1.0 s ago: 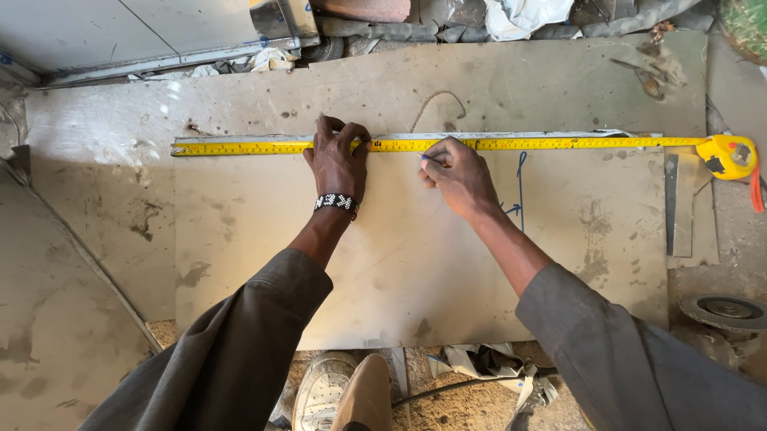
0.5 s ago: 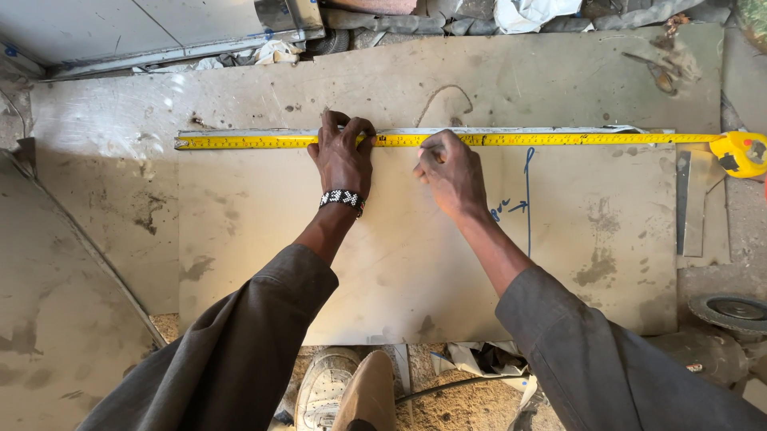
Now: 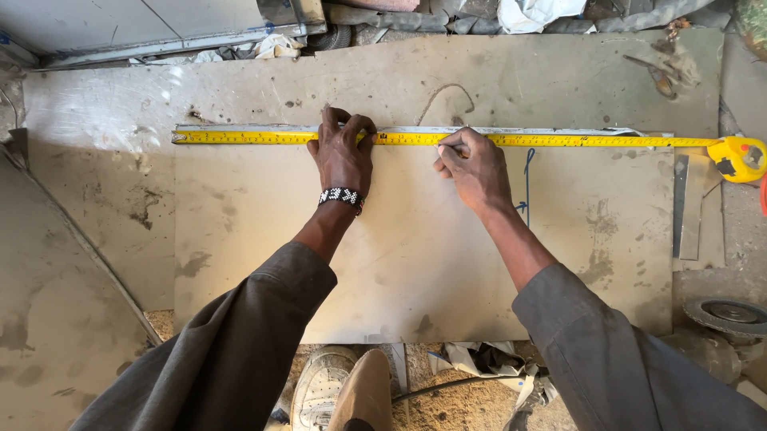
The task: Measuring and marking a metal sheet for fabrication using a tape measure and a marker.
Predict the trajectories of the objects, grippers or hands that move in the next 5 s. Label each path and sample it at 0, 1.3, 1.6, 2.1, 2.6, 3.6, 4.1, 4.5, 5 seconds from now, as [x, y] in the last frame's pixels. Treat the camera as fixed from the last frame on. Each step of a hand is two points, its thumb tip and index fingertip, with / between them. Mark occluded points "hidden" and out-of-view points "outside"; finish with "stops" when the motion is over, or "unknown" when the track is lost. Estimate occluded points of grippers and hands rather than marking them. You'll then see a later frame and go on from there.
yellow tape measure: [738, 158] [738, 158] [738, 158] [667, 157] [674, 232] [742, 313] [722, 314] [714, 310] [709, 305]
small blue marker: [451, 150] [450, 147] [568, 100] hidden hidden hidden hidden hidden hidden
left hand: [374, 137]/[371, 135] [377, 137]/[373, 136] [374, 139]/[377, 135] [359, 150]/[369, 148] [366, 258]/[369, 256] [438, 315]/[428, 310] [415, 313]/[427, 311] [375, 313]/[402, 294] [397, 305]/[403, 299]
right hand: [442, 152]/[439, 148] [445, 144]/[443, 150] [570, 113]/[552, 98] [666, 153]/[653, 146] [670, 222]/[648, 213] [678, 297]/[675, 286] [623, 312]/[627, 301] [645, 301]/[625, 292] [646, 298]/[621, 287]

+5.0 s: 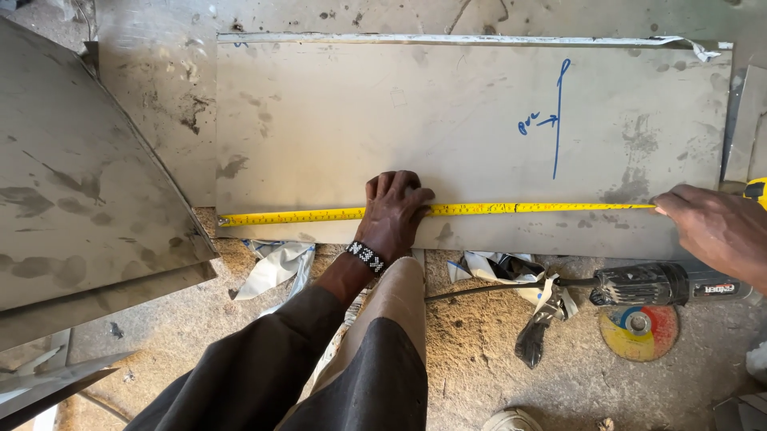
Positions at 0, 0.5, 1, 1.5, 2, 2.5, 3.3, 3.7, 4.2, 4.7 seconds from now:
yellow tape measure: [757, 193] [759, 196] [759, 196] outside outside outside outside outside outside outside
small blue marker: hidden hidden hidden hidden [490, 212] [478, 208] [481, 210] [473, 211] hidden hidden
left hand: [422, 203]/[429, 198] [401, 190]/[427, 186] [413, 181]/[427, 186] [443, 194]/[442, 196] [444, 195]/[444, 195] [444, 195]/[443, 199] [446, 198]/[444, 198] [445, 199]/[443, 199] [433, 192]/[444, 194] [442, 155]/[459, 151]
right hand: [689, 217]/[660, 207] [686, 219]/[663, 211] [684, 218]/[661, 212] [552, 199]/[534, 195] [481, 216]/[483, 210] [469, 209]/[469, 207] [471, 209]/[471, 209] [466, 215]/[468, 216] outside [739, 225]/outside

